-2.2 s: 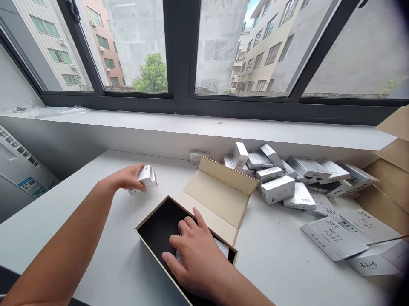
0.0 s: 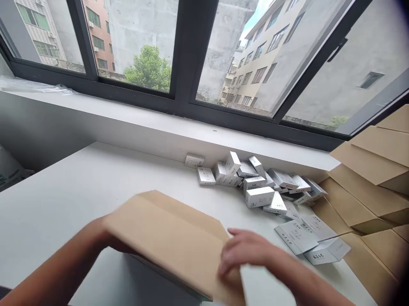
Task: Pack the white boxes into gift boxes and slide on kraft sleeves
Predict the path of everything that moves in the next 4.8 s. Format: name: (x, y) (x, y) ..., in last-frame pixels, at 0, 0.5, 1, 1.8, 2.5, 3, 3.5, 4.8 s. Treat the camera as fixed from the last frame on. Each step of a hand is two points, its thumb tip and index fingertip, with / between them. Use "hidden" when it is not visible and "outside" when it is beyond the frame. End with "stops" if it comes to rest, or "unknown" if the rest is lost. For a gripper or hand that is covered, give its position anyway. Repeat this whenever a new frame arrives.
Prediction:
kraft gift box: (173, 242) (159, 247) (124, 171) (125, 162) stops
small white box: (206, 176) (206, 176) (206, 176) (206, 176) (206, 176) (206, 177) (208, 194) (202, 197)
small white box: (194, 160) (194, 160) (194, 160) (194, 160) (195, 160) (209, 163) (209, 163) (213, 194)
right hand: (232, 252)/(236, 236) outside/(205, 222) (143, 208)/(154, 185) (216, 199)/(224, 193) (213, 200)/(217, 193) (210, 201)/(213, 194) (205, 204)/(215, 185) (210, 199)/(215, 197)

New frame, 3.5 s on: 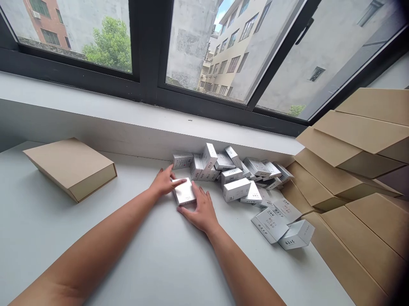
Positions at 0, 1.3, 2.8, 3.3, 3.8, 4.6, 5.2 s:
kraft gift box: (383, 225) (383, 225) (383, 225) hidden hidden outside outside
small white box: (184, 193) (175, 200) (168, 195) (168, 195) (161, 189) (148, 187) (148, 187)
small white box: (183, 161) (185, 198) (167, 188) (167, 187) (159, 182) (145, 180) (145, 180)
right hand: (180, 206)/(191, 183) (182, 203)/(189, 200) unknown

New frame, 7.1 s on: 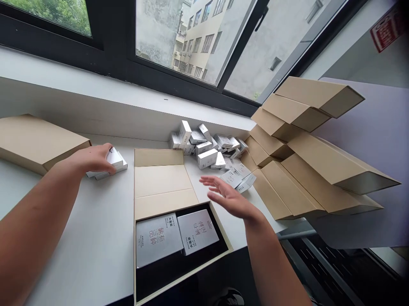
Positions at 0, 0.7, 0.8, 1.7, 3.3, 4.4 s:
kraft gift box: (176, 234) (174, 226) (171, 220) (183, 216) (74, 125) (74, 125)
kraft gift box: (342, 163) (342, 163) (342, 163) (342, 163) (342, 163) (335, 156)
small white box: (112, 168) (114, 165) (115, 162) (117, 162) (136, 167) (140, 167)
small white box: (111, 159) (111, 158) (111, 154) (113, 155) (135, 160) (138, 160)
left hand: (111, 170)/(110, 153) (111, 171)/(112, 152) (112, 169)/(112, 151) (111, 172)/(114, 154) (135, 169)/(132, 158) (137, 166)/(133, 155)
right hand: (206, 194)/(200, 180) (180, 154)/(180, 156) (200, 160)/(206, 166) (211, 247)/(198, 195) (128, 114)/(135, 99) (378, 156)/outside

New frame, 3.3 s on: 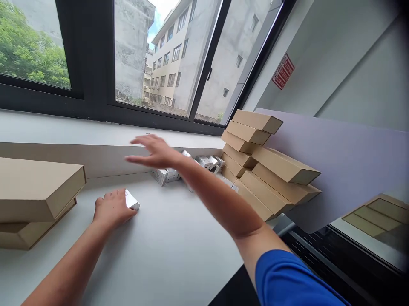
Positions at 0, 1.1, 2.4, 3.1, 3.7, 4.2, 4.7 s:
kraft gift box: (286, 166) (285, 163) (191, 257) (212, 249) (198, 238) (187, 253) (187, 253)
small white box: (132, 206) (135, 205) (122, 211) (122, 211) (124, 210) (123, 222) (123, 235)
small white box: (130, 199) (132, 198) (118, 202) (118, 202) (122, 202) (122, 213) (122, 226)
left hand: (131, 208)/(125, 196) (133, 205)/(125, 193) (172, 212)/(168, 223) (169, 213)/(165, 219) (118, 218)/(118, 201) unknown
right hand: (127, 161)/(130, 146) (305, 161)/(319, 151) (194, 206)/(192, 214) (223, 235)/(219, 227) (198, 178)/(197, 179) (237, 177)/(240, 177) (232, 191)/(234, 179)

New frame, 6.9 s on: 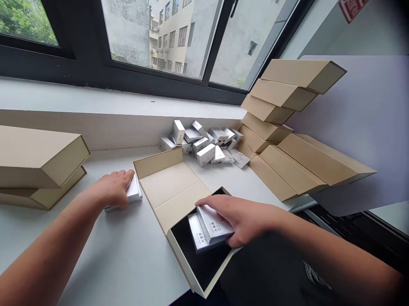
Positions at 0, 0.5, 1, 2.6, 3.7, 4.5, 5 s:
kraft gift box: (192, 229) (192, 229) (192, 229) (192, 229) (192, 229) (195, 201) (80, 95)
small white box: (130, 196) (125, 192) (123, 192) (158, 251) hidden hidden hidden
small white box: (128, 189) (124, 185) (123, 185) (162, 236) hidden hidden hidden
small white box: (215, 224) (180, 235) (206, 218) (203, 231) hidden hidden hidden
small white box: (201, 233) (168, 240) hidden hidden hidden hidden hidden
left hand: (120, 203)/(131, 185) (118, 201)/(125, 182) (118, 200)/(125, 182) (176, 237)/(181, 206) (147, 262)/(155, 193) (141, 165)/(149, 161) (135, 160)/(142, 166)
right hand: (231, 244)/(196, 206) (185, 256)/(163, 235) (168, 258)/(187, 241) (201, 170)/(196, 164) (243, 279)/(220, 237) (225, 202)/(216, 184) (129, 107)/(151, 96)

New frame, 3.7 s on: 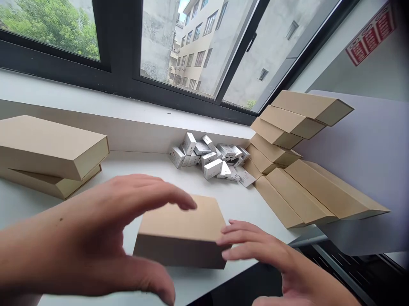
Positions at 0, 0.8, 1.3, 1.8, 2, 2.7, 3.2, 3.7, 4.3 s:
kraft gift box: (182, 229) (200, 213) (124, 109) (50, 127) stops
small white box: (189, 143) (189, 143) (189, 143) (189, 143) (188, 142) (165, 166) (184, 161) (174, 165) (169, 172)
small white box: (177, 156) (177, 156) (177, 156) (177, 156) (177, 156) (177, 156) (177, 156) (170, 179) (171, 181)
left hand: (163, 257)/(173, 196) (158, 170)/(162, 167) (149, 164)/(154, 171) unknown
right hand: (245, 299)/(226, 250) (230, 219)/(222, 200) (166, 122)/(179, 113) (112, 138)/(144, 122) (183, 133)/(194, 128) (169, 165)/(171, 162) (191, 161)/(190, 165) (177, 163)/(182, 161) (208, 165)/(229, 157)

